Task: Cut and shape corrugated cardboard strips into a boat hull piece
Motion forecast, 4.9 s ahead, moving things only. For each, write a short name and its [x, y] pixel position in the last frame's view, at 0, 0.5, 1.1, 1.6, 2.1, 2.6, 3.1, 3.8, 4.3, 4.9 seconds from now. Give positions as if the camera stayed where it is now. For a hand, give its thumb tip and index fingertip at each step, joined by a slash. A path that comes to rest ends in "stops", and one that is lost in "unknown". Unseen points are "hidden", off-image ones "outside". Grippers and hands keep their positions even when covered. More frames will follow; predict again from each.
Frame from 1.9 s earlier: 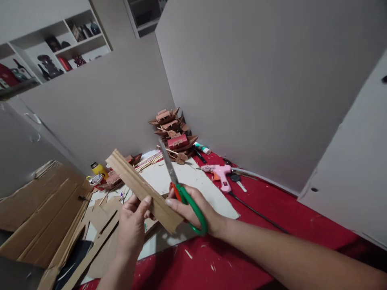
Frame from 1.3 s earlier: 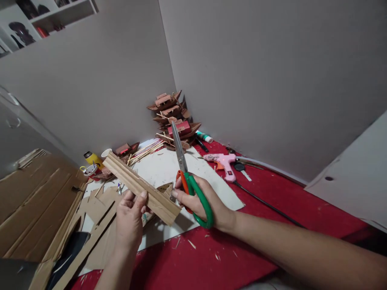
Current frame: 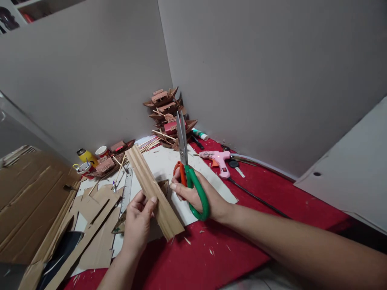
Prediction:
corrugated cardboard strip: [152, 190] [156, 192] [168, 194] [174, 202] [130, 184] [139, 198] [160, 194] [176, 211] [177, 196] [172, 184]
scissors with green and orange handles: [186, 167] [191, 161] [199, 154] [202, 152] [191, 151] [181, 167] [186, 169] stops
left hand: [158, 196]/[157, 186] [161, 199]/[159, 190] [171, 205]/[164, 197] [173, 208]/[179, 208] [135, 193]/[141, 200] [144, 209]/[144, 226] [157, 202]/[161, 218] [173, 208]/[184, 229] [180, 216]/[178, 233] [177, 211]/[180, 219]
right hand: [172, 185]/[177, 182] [173, 179]/[179, 173] [177, 164]/[183, 166] [179, 164]/[184, 160] [176, 161]/[180, 163] [183, 176]/[187, 173] [184, 152]/[184, 166] [178, 166]/[182, 180] [168, 186]/[177, 202] [167, 191]/[174, 198]

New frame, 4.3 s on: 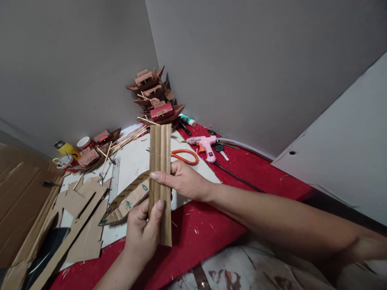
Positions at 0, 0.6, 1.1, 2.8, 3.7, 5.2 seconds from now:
corrugated cardboard strip: [160, 185] [155, 174] [154, 182] [119, 202] [152, 198] [164, 208]
left hand: [164, 204]/[163, 221] [161, 200]/[165, 207] [163, 212]/[167, 220] [121, 214]/[131, 184] [147, 209]/[139, 175] [163, 218]/[152, 175]
right hand: [150, 177]/[160, 191] [148, 181]/[158, 188] [149, 189]/[154, 200] [158, 192]/[165, 204] [169, 191]/[170, 204] [191, 189]/[188, 221]

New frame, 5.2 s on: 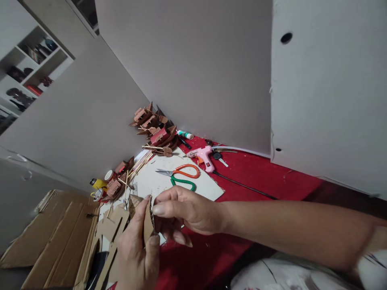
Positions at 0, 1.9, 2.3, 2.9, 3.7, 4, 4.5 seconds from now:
corrugated cardboard strip: [149, 223] [170, 244] [187, 267] [164, 274] [158, 280] [154, 275] [155, 277]
right hand: [153, 209]/[158, 229] [174, 231]/[178, 245] [166, 229]/[179, 243] [137, 229]/[148, 243] [130, 230]/[146, 249] [131, 234]/[141, 252] [130, 237]/[143, 260]

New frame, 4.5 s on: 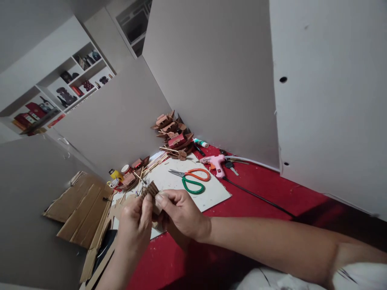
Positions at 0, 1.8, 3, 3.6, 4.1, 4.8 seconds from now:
corrugated cardboard strip: [169, 226] [168, 208] [94, 250] [139, 197] [152, 195] [158, 199]
right hand: [156, 196]/[161, 215] [173, 215]/[178, 233] [153, 271]/[157, 278] [162, 211]/[169, 214] [164, 195]/[170, 196] [173, 186]/[181, 195]

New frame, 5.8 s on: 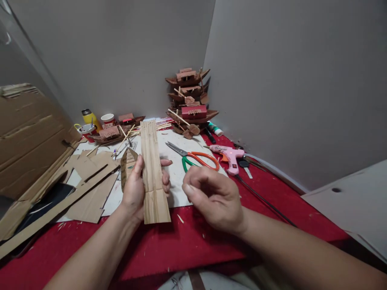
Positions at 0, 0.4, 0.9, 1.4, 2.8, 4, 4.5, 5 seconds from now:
corrugated cardboard strip: [153, 171] [145, 172] [142, 173] [144, 174] [142, 170] [153, 173] stops
left hand: [143, 155]/[169, 163] [136, 157]/[160, 163] [131, 160]/[155, 165] [134, 161]/[157, 166] [130, 160]/[155, 165] [144, 159]/[167, 168] [141, 159]/[164, 166] [141, 159]/[163, 166]
right hand: [184, 188]/[192, 197] [159, 229]/[154, 225] [155, 225]/[156, 225] [159, 221]/[160, 228] [159, 223]/[157, 226] [164, 216]/[163, 217] [161, 224]/[161, 223] [162, 224]/[160, 222]

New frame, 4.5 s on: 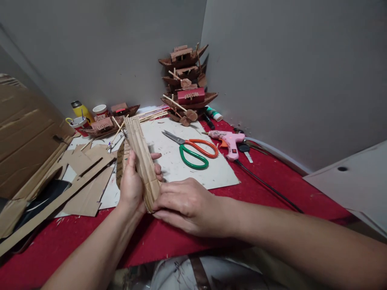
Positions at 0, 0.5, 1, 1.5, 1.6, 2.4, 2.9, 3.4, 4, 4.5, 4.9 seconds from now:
corrugated cardboard strip: [144, 163] [144, 163] [145, 162] [143, 163] [142, 162] [135, 159] [133, 159] [133, 133] [142, 141] [145, 144] [143, 150]
left hand: [133, 150]/[159, 156] [133, 150]/[158, 156] [134, 150]/[159, 156] [131, 150]/[158, 154] [130, 149]/[157, 153] [123, 145]/[152, 149] [128, 145]/[149, 147] [154, 154]/[157, 152] [155, 158]/[156, 146] [157, 159]/[159, 151] [154, 161]/[162, 154]
right hand: [156, 215]/[157, 214] [157, 215]/[156, 213] [157, 215]/[157, 216] [170, 185]/[175, 196] [173, 183]/[182, 197] [164, 194]/[171, 198] [159, 195]/[177, 203] [161, 171]/[168, 187] [160, 193]/[156, 189] [161, 195]/[156, 194] [162, 199]/[151, 199]

